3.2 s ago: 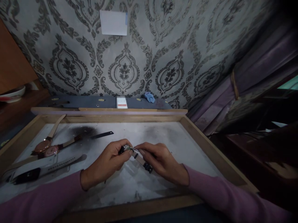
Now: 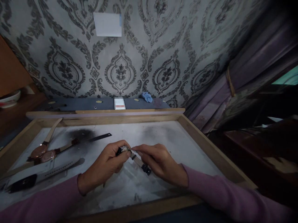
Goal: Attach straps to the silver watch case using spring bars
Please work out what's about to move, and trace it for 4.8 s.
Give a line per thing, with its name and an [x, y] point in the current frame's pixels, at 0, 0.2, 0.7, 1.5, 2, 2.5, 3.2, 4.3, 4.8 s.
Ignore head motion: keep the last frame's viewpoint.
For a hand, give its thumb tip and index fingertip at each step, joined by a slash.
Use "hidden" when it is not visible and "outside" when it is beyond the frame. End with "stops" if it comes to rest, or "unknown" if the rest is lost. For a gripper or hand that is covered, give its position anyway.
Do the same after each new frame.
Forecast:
small thin metal tool: [133, 151] [132, 151] [132, 151] [133, 150] [133, 151] [133, 151] [132, 151] hidden [134, 143]
right hand: [140, 153]/[129, 152] [140, 154]/[130, 153] [142, 156]/[131, 153] [140, 153]/[130, 154] [140, 153]/[130, 154] [140, 153]/[130, 155] [140, 155]/[132, 155] [135, 155]/[135, 160] [132, 154]/[134, 156]

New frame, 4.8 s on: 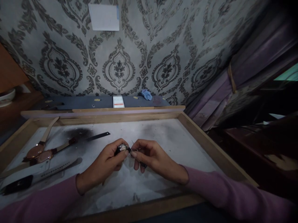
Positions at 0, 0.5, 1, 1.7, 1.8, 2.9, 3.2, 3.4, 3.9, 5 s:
small thin metal tool: [133, 142] hidden hidden hidden hidden [138, 135] [132, 145] [130, 147] stops
right hand: [130, 154]/[132, 156] [131, 152]/[132, 151] [131, 152]/[132, 154] [130, 154]/[134, 156] [130, 154]/[133, 156] [134, 140]/[131, 134] [132, 145]/[131, 149] [131, 147]/[129, 153] stops

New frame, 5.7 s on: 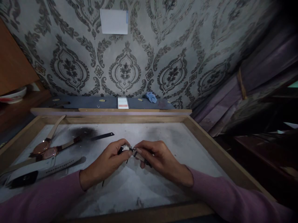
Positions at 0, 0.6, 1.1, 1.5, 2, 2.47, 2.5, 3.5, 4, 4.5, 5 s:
right hand: [136, 150]/[131, 156] [135, 150]/[132, 157] [136, 152]/[134, 162] [137, 151]/[134, 157] [136, 149]/[135, 157] [137, 149]/[134, 156] [137, 148]/[134, 156] [140, 154]/[136, 163] [139, 151]/[135, 156] [143, 143]/[140, 146] [132, 153]/[133, 158]

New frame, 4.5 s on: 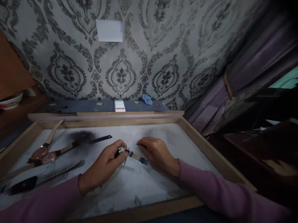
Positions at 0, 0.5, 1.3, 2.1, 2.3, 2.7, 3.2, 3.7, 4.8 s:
silver watch with black and beige straps: [122, 150] [123, 151] [125, 152] [126, 151] [126, 151] [126, 151] [127, 151] [127, 152] [127, 158]
right hand: [139, 144]/[137, 147] [129, 153]/[131, 158] [132, 153]/[132, 157] [132, 151]/[133, 155] [132, 151]/[133, 155] [131, 151]/[133, 154] [132, 150]/[134, 154] [132, 150]/[135, 155] [131, 156]/[134, 160]

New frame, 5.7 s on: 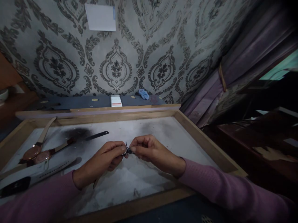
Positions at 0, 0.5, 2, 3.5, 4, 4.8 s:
silver watch with black and beige straps: [124, 152] [124, 152] [126, 159] [122, 156] stops
left hand: [128, 146]/[124, 156] [128, 147]/[124, 157] [129, 154]/[126, 167] [129, 152]/[123, 159] [128, 152]/[122, 160] [128, 153]/[123, 161]
right hand: [129, 150]/[131, 153] [129, 149]/[132, 153] [127, 158]/[132, 158] [124, 152]/[129, 148] [123, 157]/[127, 152] [127, 158]/[129, 152]

